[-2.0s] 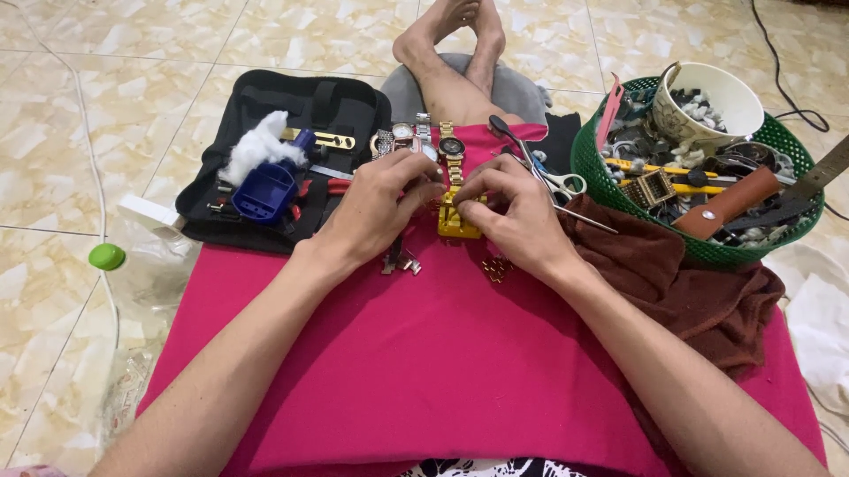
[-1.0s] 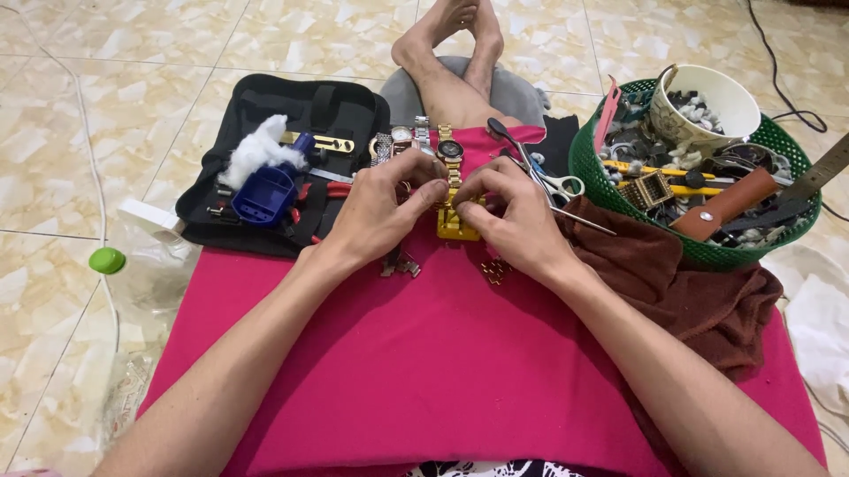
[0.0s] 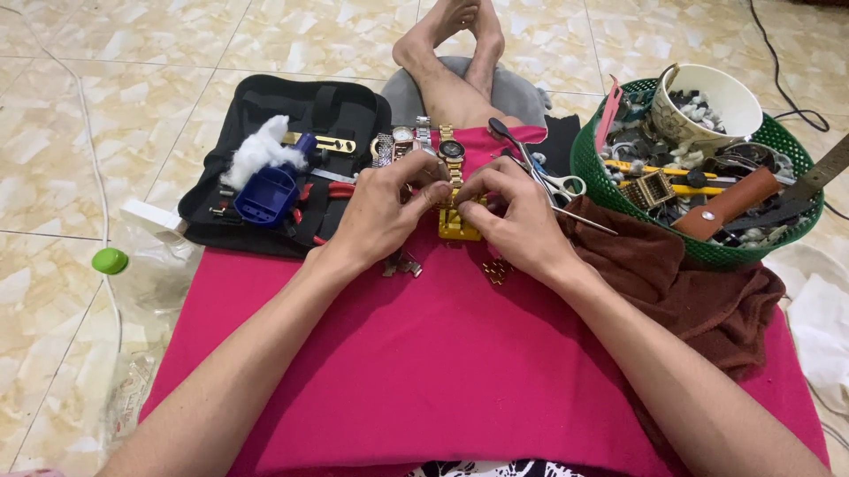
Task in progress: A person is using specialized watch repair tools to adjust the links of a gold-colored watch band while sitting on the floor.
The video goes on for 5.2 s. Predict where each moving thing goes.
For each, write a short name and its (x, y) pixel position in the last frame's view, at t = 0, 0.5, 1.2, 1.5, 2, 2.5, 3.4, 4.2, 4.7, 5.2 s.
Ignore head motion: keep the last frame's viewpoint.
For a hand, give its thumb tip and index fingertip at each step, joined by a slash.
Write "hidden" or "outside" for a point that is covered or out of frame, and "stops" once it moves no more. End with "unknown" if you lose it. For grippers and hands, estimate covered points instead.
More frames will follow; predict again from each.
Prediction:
small watchmaker's hammer: (548, 207) (548, 207) (543, 206) (544, 205) (543, 206) (535, 188) (531, 180) (541, 170) (538, 196) (541, 201)
thin metal pin punch: (442, 172) (447, 176) (444, 178) (445, 178) (443, 179) (445, 182) (452, 187) (450, 188) (447, 184) (427, 162)
left hand: (449, 183)/(448, 179) (451, 189)/(450, 182) (446, 186)/(449, 181) (447, 184)/(450, 180) (445, 192)/(447, 188) (448, 192)/(452, 189) (453, 199)/(460, 191) (454, 202)/(457, 192) (446, 195)/(450, 183) (437, 177)/(436, 165)
right hand: (467, 211)/(459, 200) (473, 206)/(461, 195) (507, 197)/(500, 187) (508, 197)/(501, 187) (511, 198)/(503, 187) (513, 179)/(497, 166) (518, 172)/(506, 166) (537, 168)/(525, 160) (512, 193)/(518, 177) (455, 209)/(449, 197)

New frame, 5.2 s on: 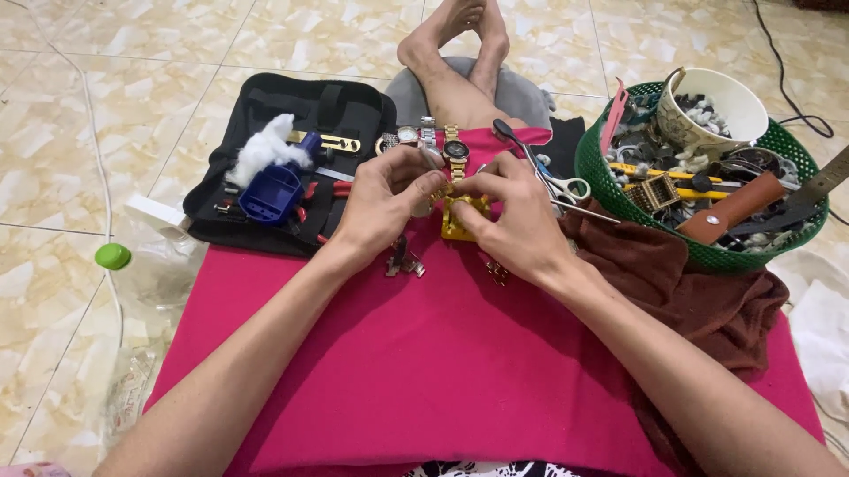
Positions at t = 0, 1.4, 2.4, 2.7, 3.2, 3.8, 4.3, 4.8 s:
yellow watch band holder block: (466, 217) (468, 214) (488, 212) (486, 210) (475, 210) (475, 186) (471, 192) (471, 192)
right hand: (460, 209)/(454, 197) (473, 238)/(457, 182) (508, 234)/(475, 196) (504, 228)/(476, 195) (498, 225)/(470, 213) (482, 208)/(479, 186) (487, 244)/(486, 236) (503, 259)/(500, 259)

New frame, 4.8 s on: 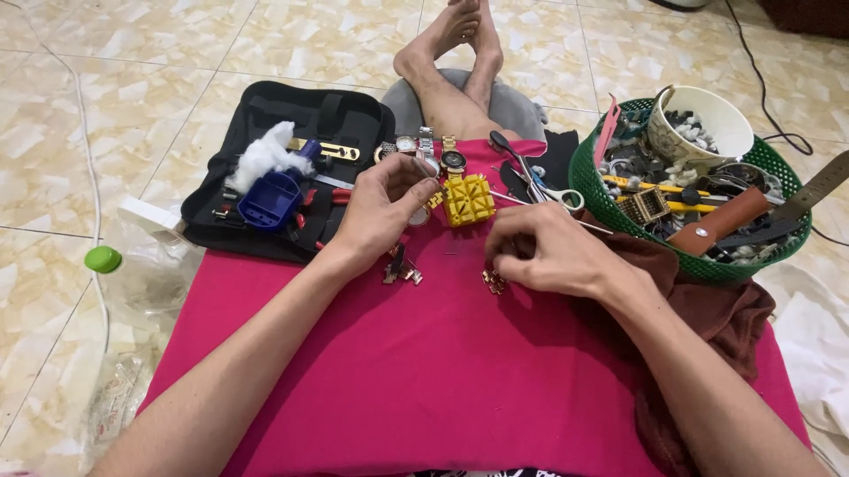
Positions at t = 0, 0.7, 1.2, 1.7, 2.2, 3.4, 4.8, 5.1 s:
yellow watch band holder block: (468, 199) (468, 199) (469, 208) (460, 229) stops
thin metal pin punch: (423, 167) (424, 166) (423, 165) (448, 163) (439, 161) (431, 160) (434, 169) (434, 175)
left hand: (434, 184)/(435, 172) (434, 184)/(435, 172) (438, 183)/(437, 171) (461, 181)/(461, 168) (456, 173)/(450, 171) (442, 159)/(433, 160) (443, 184)/(436, 180) (446, 184)/(445, 189)
right hand: (499, 265)/(496, 265) (498, 275)/(491, 279) (479, 232)/(481, 179) (466, 199)/(463, 192) (464, 202)/(462, 200) (439, 224)/(436, 203) (457, 224)/(453, 216) (461, 224)/(455, 214)

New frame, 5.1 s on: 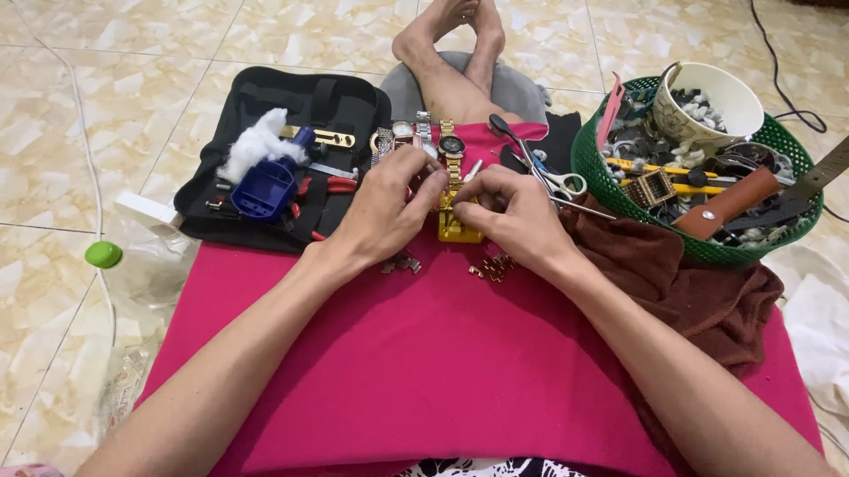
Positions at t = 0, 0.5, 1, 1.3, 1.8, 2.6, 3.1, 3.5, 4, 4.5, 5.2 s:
small watchmaker's hammer: (547, 197) (547, 197) (547, 197) (547, 197) (547, 197) (547, 197) (547, 197) (547, 197) (543, 195) (541, 197) (534, 173)
thin metal pin punch: (432, 163) (429, 159) (438, 171) (439, 172) (442, 175) (450, 181) (450, 179) (448, 178) (450, 179) stops
left hand: (445, 173)/(444, 178) (440, 170)/(441, 173) (446, 179)/(446, 179) (449, 179)/(447, 181) (449, 182)/(447, 185) (458, 189)/(452, 186) (453, 185)/(450, 191) (452, 182)/(448, 194) (454, 185)/(452, 189) (457, 189)/(451, 187) (458, 193)/(455, 192)
right hand: (461, 214)/(455, 204) (462, 211)/(456, 201) (461, 210)/(452, 201) (462, 212)/(454, 200) (463, 211)/(457, 201) (462, 214)/(458, 204) (465, 213)/(458, 204) (476, 204)/(462, 196) (510, 180)/(511, 171) (515, 192)/(514, 182) (518, 162)/(509, 156)

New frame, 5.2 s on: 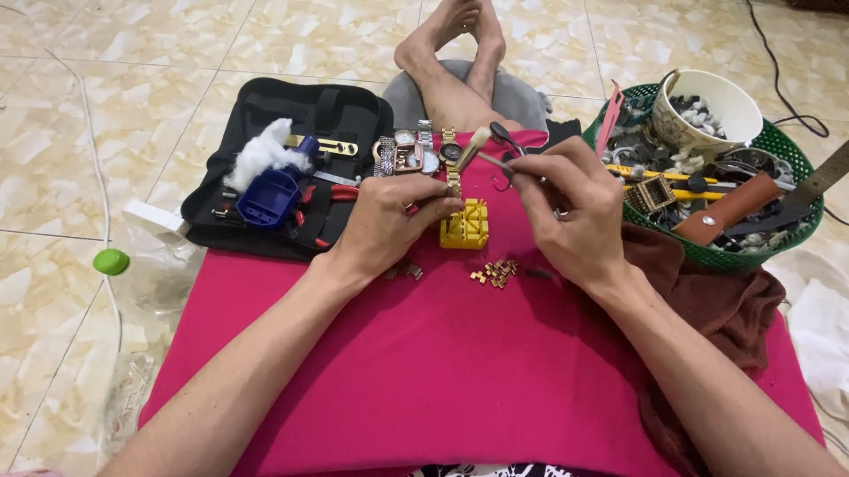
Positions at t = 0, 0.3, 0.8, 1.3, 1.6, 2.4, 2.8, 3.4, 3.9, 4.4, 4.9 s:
yellow watch band holder block: (463, 224) (463, 224) (463, 224) (463, 224) (463, 224) (477, 217) (479, 221) (470, 199) (475, 203) stops
small watchmaker's hammer: (533, 180) (530, 187) (530, 191) (536, 205) (542, 208) stops
thin metal pin punch: (451, 192) (452, 191) (452, 199) (441, 184) (429, 167) (414, 162) (416, 163) stops
bunch of loose gold band links: (495, 273) (495, 273) (495, 273) (495, 273) (495, 273) (495, 273) (495, 273) (495, 273) (495, 273) (497, 293) (504, 291)
left hand: (458, 199)/(456, 198) (458, 199)/(454, 198) (460, 210)/(453, 207) (448, 203)/(445, 195) (444, 188)/(440, 181) (435, 175)/(432, 170) (436, 178)/(432, 172) stops
right hand: (518, 169)/(509, 163) (513, 174)/(499, 164) (510, 181)/(500, 176) (507, 202)/(508, 194) (468, 211)/(466, 199) (490, 238)/(455, 194) (491, 245)/(460, 194) (451, 241)/(447, 231) (506, 234)/(492, 231) (503, 274)/(481, 286) (482, 233)/(465, 172)

